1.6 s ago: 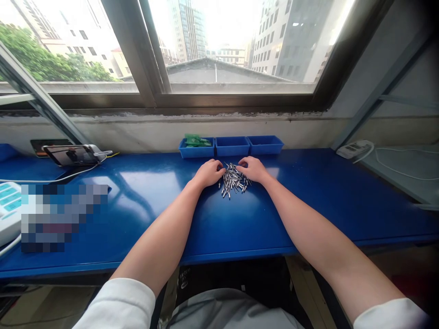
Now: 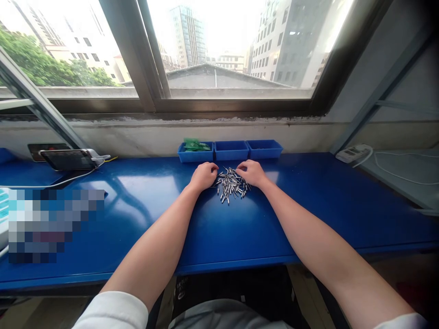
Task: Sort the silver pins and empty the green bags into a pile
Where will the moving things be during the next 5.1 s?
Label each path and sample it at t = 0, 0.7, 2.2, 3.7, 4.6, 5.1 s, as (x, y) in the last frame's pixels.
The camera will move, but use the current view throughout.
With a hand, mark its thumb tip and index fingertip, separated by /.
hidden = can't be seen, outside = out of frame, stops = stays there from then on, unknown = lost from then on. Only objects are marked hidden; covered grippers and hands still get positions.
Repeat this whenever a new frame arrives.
pile of silver pins: (232, 185) (232, 185) (232, 185) (230, 185) (229, 171) (228, 172)
left hand: (216, 170)/(219, 170) (213, 174)/(213, 176) (215, 165)/(216, 162) (222, 213)/(225, 173) (237, 180)/(230, 168) (236, 179)/(231, 170)
right hand: (237, 170)/(237, 171) (235, 168)/(236, 171) (250, 160)/(257, 145) (240, 205)/(235, 168) (233, 166)/(229, 162) (231, 167)/(231, 169)

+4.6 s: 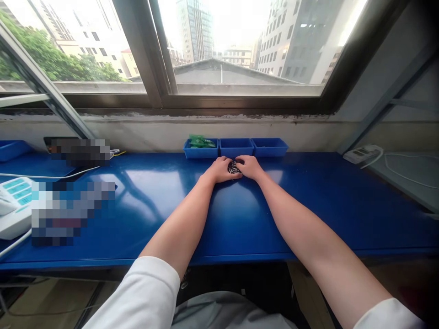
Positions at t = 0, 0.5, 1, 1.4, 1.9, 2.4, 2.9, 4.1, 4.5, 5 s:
left hand: (241, 177)/(234, 165) (240, 177)/(235, 167) (235, 164)/(236, 159) (230, 158)/(233, 159) (215, 155)/(218, 156) (213, 162)/(213, 163) (224, 158)/(225, 159) (229, 159)/(231, 160) (223, 157)/(223, 154) (222, 159)/(224, 156)
right hand: (237, 163)/(233, 160) (235, 164)/(235, 167) (242, 156)/(240, 163) (236, 157)/(236, 156) (256, 153)/(259, 142) (246, 159)/(244, 158) (234, 166)/(233, 167) (237, 156)/(235, 157) (240, 155)/(243, 146) (246, 156)/(255, 143)

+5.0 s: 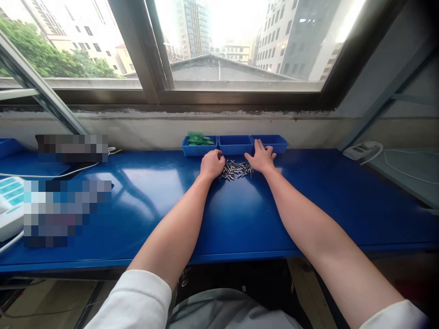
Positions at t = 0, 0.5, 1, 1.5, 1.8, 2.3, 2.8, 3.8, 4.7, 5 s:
left hand: (222, 156)/(223, 154) (223, 160)/(225, 158) (227, 163)/(231, 163) (228, 162)/(232, 159) (232, 160)/(235, 156) (232, 159)/(235, 160) (228, 156)/(231, 158) (234, 165)/(234, 164) (233, 162)/(234, 163) (232, 159)/(236, 156)
right hand: (246, 153)/(255, 140) (239, 156)/(241, 152) (237, 162)/(238, 164) (238, 157)/(238, 160) (234, 157)/(232, 160) (233, 154)/(237, 157) (238, 154)/(238, 154) (247, 154)/(252, 142) (237, 159)/(235, 161) (234, 157)/(232, 159)

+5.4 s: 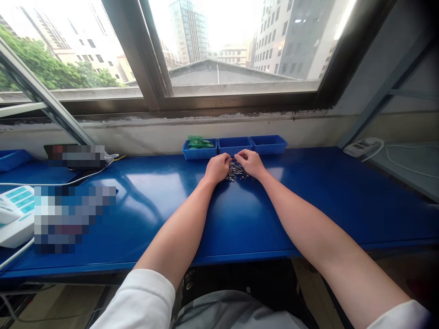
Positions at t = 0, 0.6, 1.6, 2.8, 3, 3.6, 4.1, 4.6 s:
silver pin: hidden hidden hidden hidden (236, 164) (233, 159) (233, 159) (249, 144)
left hand: (230, 159)/(232, 161) (229, 157)/(230, 159) (231, 164)/(230, 163) (230, 164)/(228, 167) (230, 164)/(229, 167) (231, 157)/(230, 165) (230, 154)/(229, 163) (222, 154)/(222, 161)
right hand: (236, 156)/(236, 159) (241, 154)/(239, 153) (248, 154)/(249, 148) (236, 165)/(237, 167) (237, 164)/(238, 167) (235, 161)/(234, 164) (234, 160)/(236, 158) (249, 152)/(250, 142)

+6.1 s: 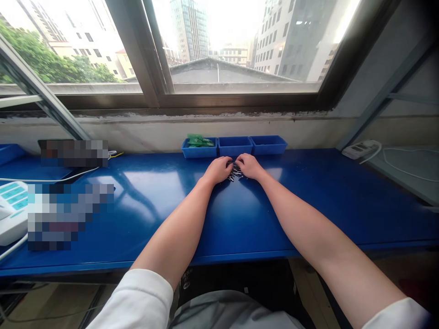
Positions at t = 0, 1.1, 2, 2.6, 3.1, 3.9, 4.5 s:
silver pin: (235, 162) (235, 145) hidden hidden hidden hidden hidden
silver pin: hidden hidden hidden (237, 163) (233, 158) (234, 157) (240, 147)
left hand: (232, 164)/(235, 161) (227, 160)/(226, 155) (226, 162)/(226, 161) (230, 163)/(230, 163) (233, 162)/(235, 158) (231, 158)/(233, 162) (232, 159)/(228, 154)
right hand: (237, 161)/(236, 164) (236, 157)/(239, 143) (246, 157)/(255, 141) (239, 164)/(240, 166) (234, 158)/(234, 160) (237, 155)/(236, 156) (240, 154)/(240, 145)

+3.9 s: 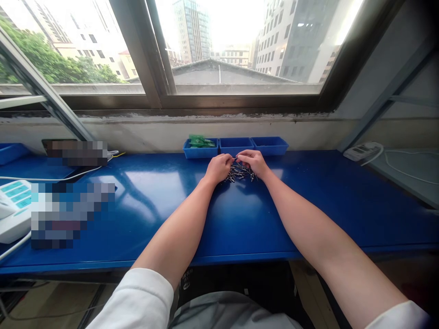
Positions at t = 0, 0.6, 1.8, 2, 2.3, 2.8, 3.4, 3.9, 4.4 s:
silver pin: (235, 158) (241, 148) hidden hidden hidden hidden hidden hidden hidden
silver pin: hidden hidden hidden hidden hidden (238, 164) (236, 159) (235, 156) (247, 140)
left hand: (233, 159)/(234, 163) (233, 160)/(229, 155) (242, 167)/(232, 162) (239, 163)/(233, 165) (232, 159)/(232, 164) (232, 160)/(232, 165) (235, 160)/(236, 161) (233, 158)/(233, 158) (224, 158)/(224, 156)
right hand: (238, 156)/(237, 157) (242, 155)/(241, 146) (247, 163)/(252, 164) (243, 162)/(244, 165) (242, 163)/(239, 162) (239, 166)/(240, 167) (238, 158)/(236, 163) (240, 155)/(238, 155) (243, 153)/(246, 141)

